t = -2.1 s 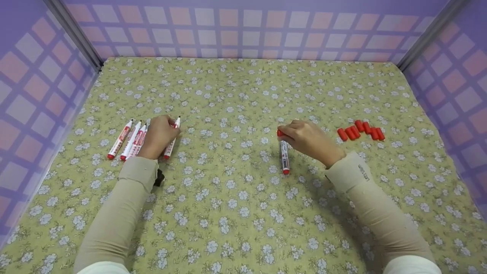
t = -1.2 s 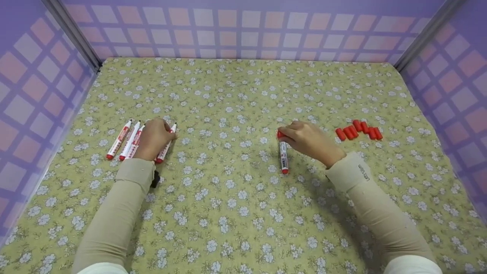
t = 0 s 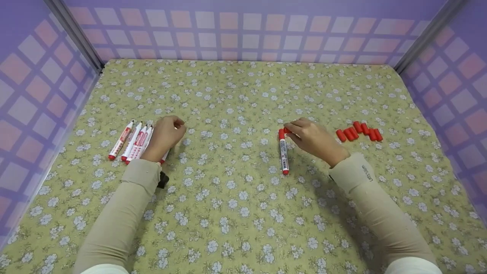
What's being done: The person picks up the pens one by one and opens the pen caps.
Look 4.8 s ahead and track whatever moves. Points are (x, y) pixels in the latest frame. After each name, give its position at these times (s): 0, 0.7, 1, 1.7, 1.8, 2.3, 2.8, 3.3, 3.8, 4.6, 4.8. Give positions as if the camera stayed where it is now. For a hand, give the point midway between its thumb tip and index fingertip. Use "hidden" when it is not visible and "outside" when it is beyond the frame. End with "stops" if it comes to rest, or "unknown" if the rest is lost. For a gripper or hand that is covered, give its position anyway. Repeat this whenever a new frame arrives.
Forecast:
red marker cap: (286, 130) (306, 127) (314, 129) (333, 129) (333, 129) (334, 133) (336, 133) (336, 137) stops
left hand: (183, 122) (207, 122) (220, 126) (250, 131) (254, 132) (267, 134) (273, 136) (278, 141) stops
right hand: (282, 129) (300, 126) (310, 128) (328, 128) (328, 129) (328, 132) (329, 133) (330, 125) (329, 123) (325, 126) (324, 125)

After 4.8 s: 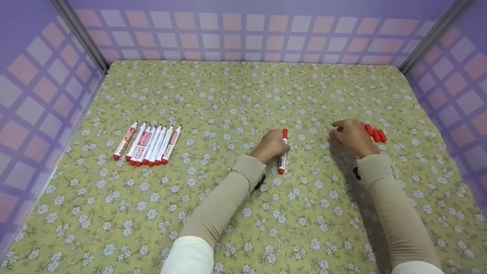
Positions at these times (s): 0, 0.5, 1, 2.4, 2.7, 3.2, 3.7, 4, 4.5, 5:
white marker with barcode label: (283, 154) (281, 153) (277, 150) (262, 131) (263, 130) (266, 131) (268, 134) stops
left hand: (282, 143) (280, 143) (276, 140) (275, 127) (275, 129) (276, 128) (276, 129) stops
right hand: (328, 126) (326, 126) (325, 124) (300, 118) (291, 121) (277, 129) (275, 133) stops

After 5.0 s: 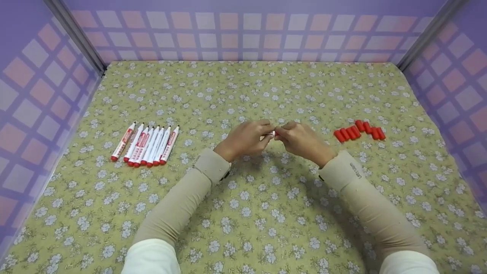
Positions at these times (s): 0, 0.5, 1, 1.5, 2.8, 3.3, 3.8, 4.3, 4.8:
white marker with barcode label: (266, 135) (263, 135) (261, 135) (259, 133) (222, 126) (204, 136) (188, 141) (176, 146) (176, 147)
left hand: (273, 132) (271, 133) (270, 131) (264, 131) (230, 121) (212, 121) (194, 127) (180, 133) (178, 135)

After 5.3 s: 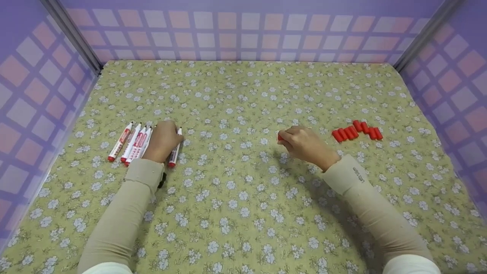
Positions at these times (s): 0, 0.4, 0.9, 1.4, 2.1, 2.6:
red marker cap: (279, 138) (280, 138) (283, 138) (291, 138) (308, 134) (325, 131)
left hand: (176, 134) (176, 135) (177, 131) (188, 129) (228, 134) (247, 139)
right hand: (277, 138) (277, 138) (279, 137) (285, 138) (301, 134) (317, 131)

